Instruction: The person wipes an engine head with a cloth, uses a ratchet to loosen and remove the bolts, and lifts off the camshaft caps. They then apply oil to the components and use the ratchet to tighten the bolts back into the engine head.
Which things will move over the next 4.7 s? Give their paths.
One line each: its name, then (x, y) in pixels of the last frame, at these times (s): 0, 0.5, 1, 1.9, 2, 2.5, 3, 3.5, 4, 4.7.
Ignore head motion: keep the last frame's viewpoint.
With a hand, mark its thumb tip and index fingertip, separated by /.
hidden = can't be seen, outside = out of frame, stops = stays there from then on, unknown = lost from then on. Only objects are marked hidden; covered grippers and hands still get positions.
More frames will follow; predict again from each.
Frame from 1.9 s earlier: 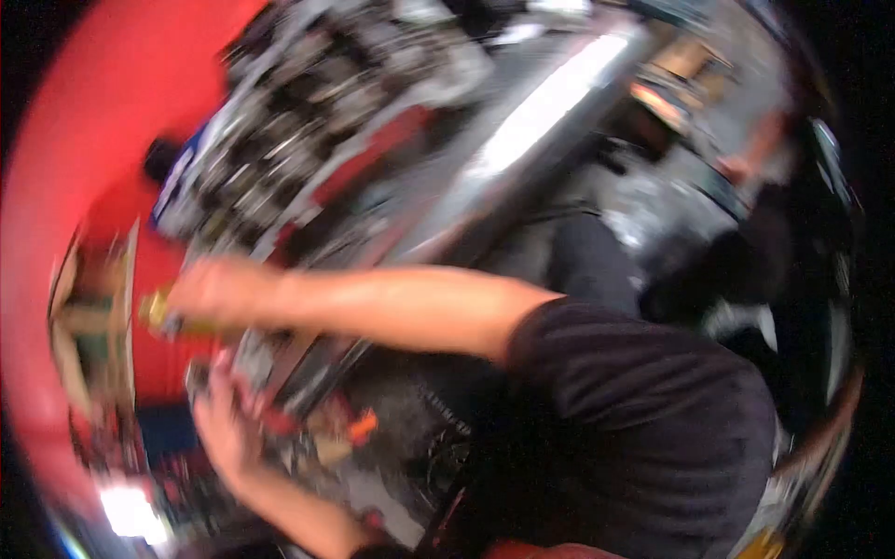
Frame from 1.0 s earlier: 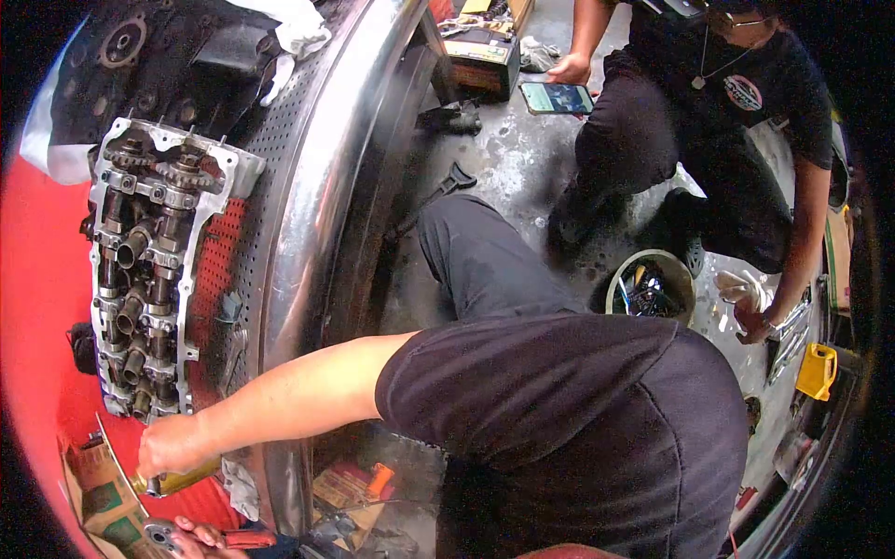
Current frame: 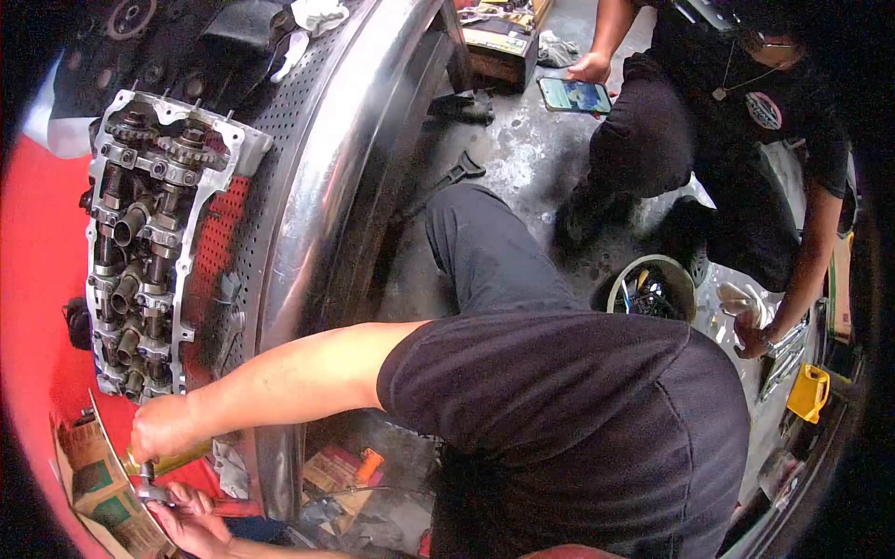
red-handled ratchet wrench: (199, 503) (184, 492) (221, 486) (232, 505) (232, 500) (182, 494) (167, 491) (223, 503) (222, 508) (174, 491)
steel socket extension bar: (147, 468) (149, 466) (161, 460) (169, 465) (170, 461) (174, 470) stops
left hand: (151, 502)/(150, 477) (170, 469)/(155, 468) (162, 463)/(148, 460) (179, 487)/(170, 490) (180, 482)/(170, 485) (184, 481)/(155, 473) (176, 478)/(156, 471) (174, 476)/(153, 471) (185, 481)/(159, 470) (169, 479)/(148, 460)
right hand: (159, 462)/(157, 454) (164, 464)/(159, 453) (181, 456)/(158, 451) (253, 448)/(224, 446) (245, 451)/(215, 447) (182, 462)/(169, 458) (176, 467)/(168, 463) (178, 463)/(168, 459) (180, 464)/(159, 463) (180, 462)/(168, 457)

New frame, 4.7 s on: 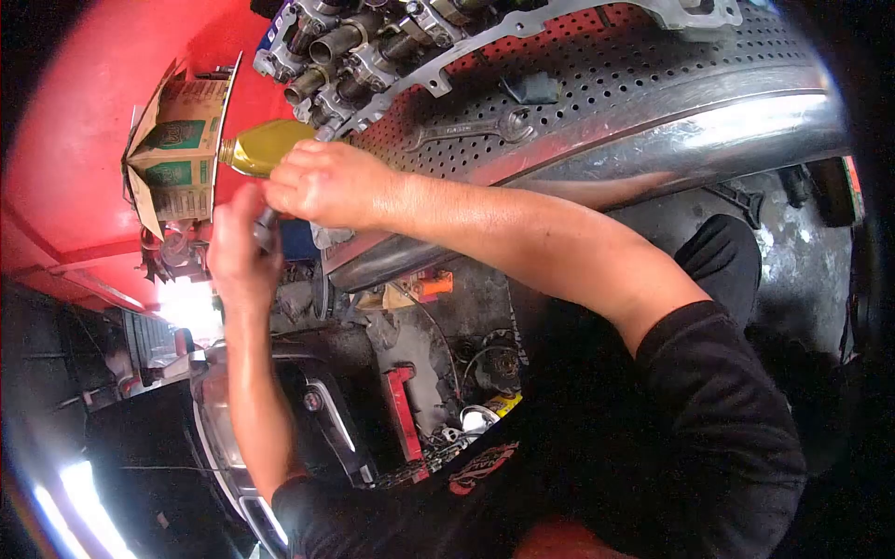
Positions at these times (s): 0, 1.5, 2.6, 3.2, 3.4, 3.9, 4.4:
red-handled ratchet wrench: (257, 233) (312, 268) (305, 271) (263, 224) (239, 223) (243, 225) (249, 221)
right hand: (292, 206)/(282, 192) (294, 204)/(278, 188) (291, 201)/(270, 185) (292, 197)/(268, 177) (300, 195)/(282, 182) (295, 207)/(273, 190) (295, 198)/(273, 183)

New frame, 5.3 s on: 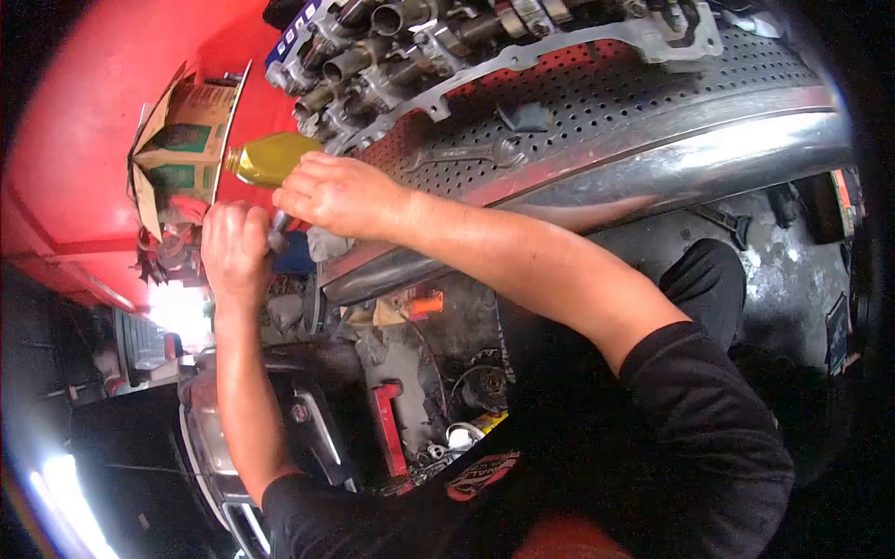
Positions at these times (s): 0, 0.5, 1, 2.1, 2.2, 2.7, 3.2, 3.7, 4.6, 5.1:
red-handled ratchet wrench: (231, 224) (257, 231) (299, 271) (299, 251) (308, 248) (313, 254) (334, 263) (320, 255) (260, 224) (280, 212)
steel socket extension bar: (282, 218) (298, 176) (299, 178) (296, 199) (301, 196) (302, 189) (299, 191) (279, 192) (278, 149) (317, 142)
left hand: (267, 228)/(257, 206) (267, 221)/(239, 182) (296, 223)/(246, 188) (233, 195)/(252, 179) (238, 191)/(255, 176) (230, 198)/(254, 192) (250, 201)/(263, 191) (218, 223)/(238, 214) (194, 162)/(212, 170) (217, 202)/(239, 179)
right hand: (296, 211)/(281, 199) (282, 208)/(292, 197) (288, 206)/(293, 195) (335, 303)/(346, 284) (352, 307)/(361, 287) (352, 304)/(350, 284) (353, 302)/(344, 277) (345, 277)/(343, 259) (271, 268)/(286, 255) (308, 254)/(319, 238)

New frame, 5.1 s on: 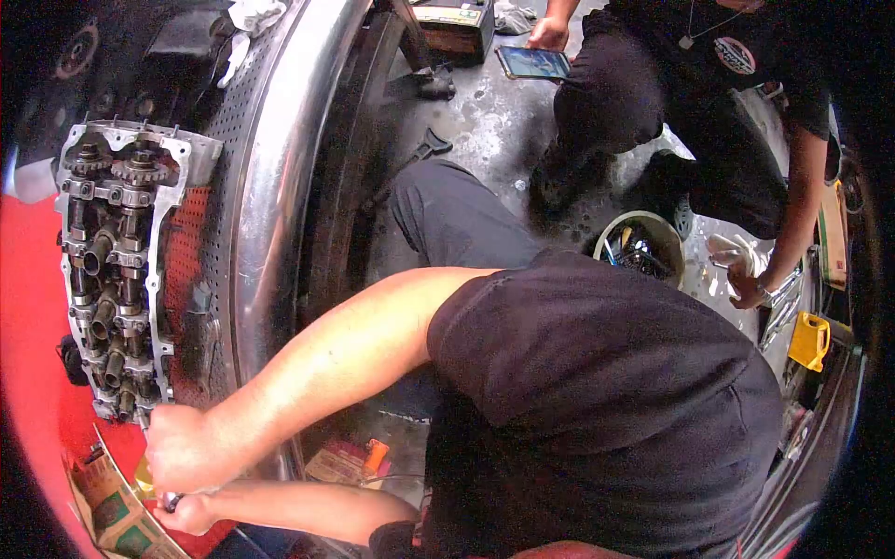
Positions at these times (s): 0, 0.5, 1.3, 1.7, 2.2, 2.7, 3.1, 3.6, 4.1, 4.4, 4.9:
red-handled ratchet wrench: (171, 482) (180, 487) (161, 496) (152, 500) (162, 485) (163, 486) (163, 487) (178, 484) (193, 475) (215, 492) (181, 488)
steel socket extension bar: (145, 423) (140, 444) (141, 430) (141, 436) (142, 445) (141, 446) (142, 446) (144, 482) (158, 463) (160, 449) (160, 445)
left hand: (145, 512)/(142, 488) (119, 492)/(130, 485) (119, 505)/(125, 493) (127, 507)/(133, 494) (124, 497)/(134, 488) (124, 496)/(132, 482) (125, 494)/(130, 478) (146, 519)/(150, 508) (159, 494)/(156, 488) (152, 506)/(160, 494) (146, 507)/(150, 491)
right hand: (192, 484)/(188, 471) (212, 499)/(206, 483) (144, 511)/(153, 501) (166, 496)/(167, 483) (191, 490)/(187, 477) (200, 491)/(192, 476) (197, 488)/(191, 476) (194, 483)/(181, 468) (214, 471)/(196, 459) (246, 493)/(250, 483) (200, 500)/(200, 488)

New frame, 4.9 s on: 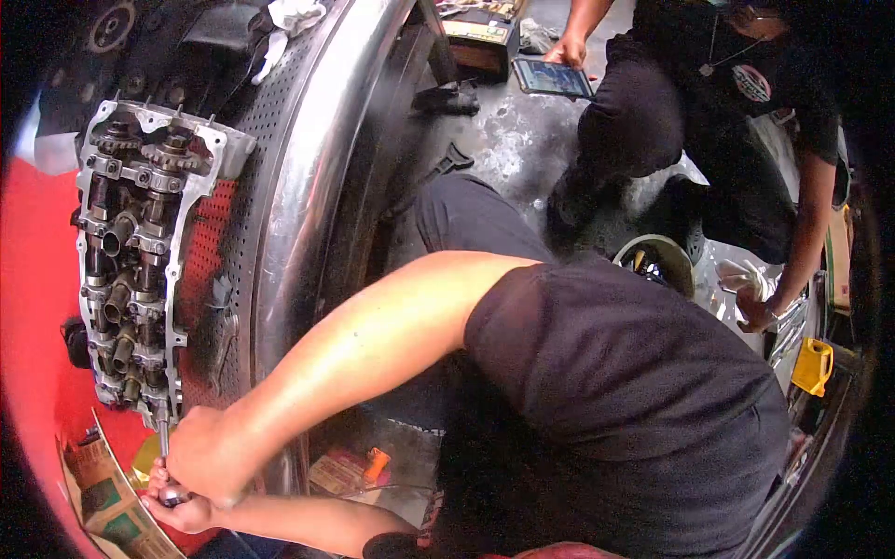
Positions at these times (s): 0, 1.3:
right hand: (203, 495)/(203, 484) (223, 493)/(217, 477)

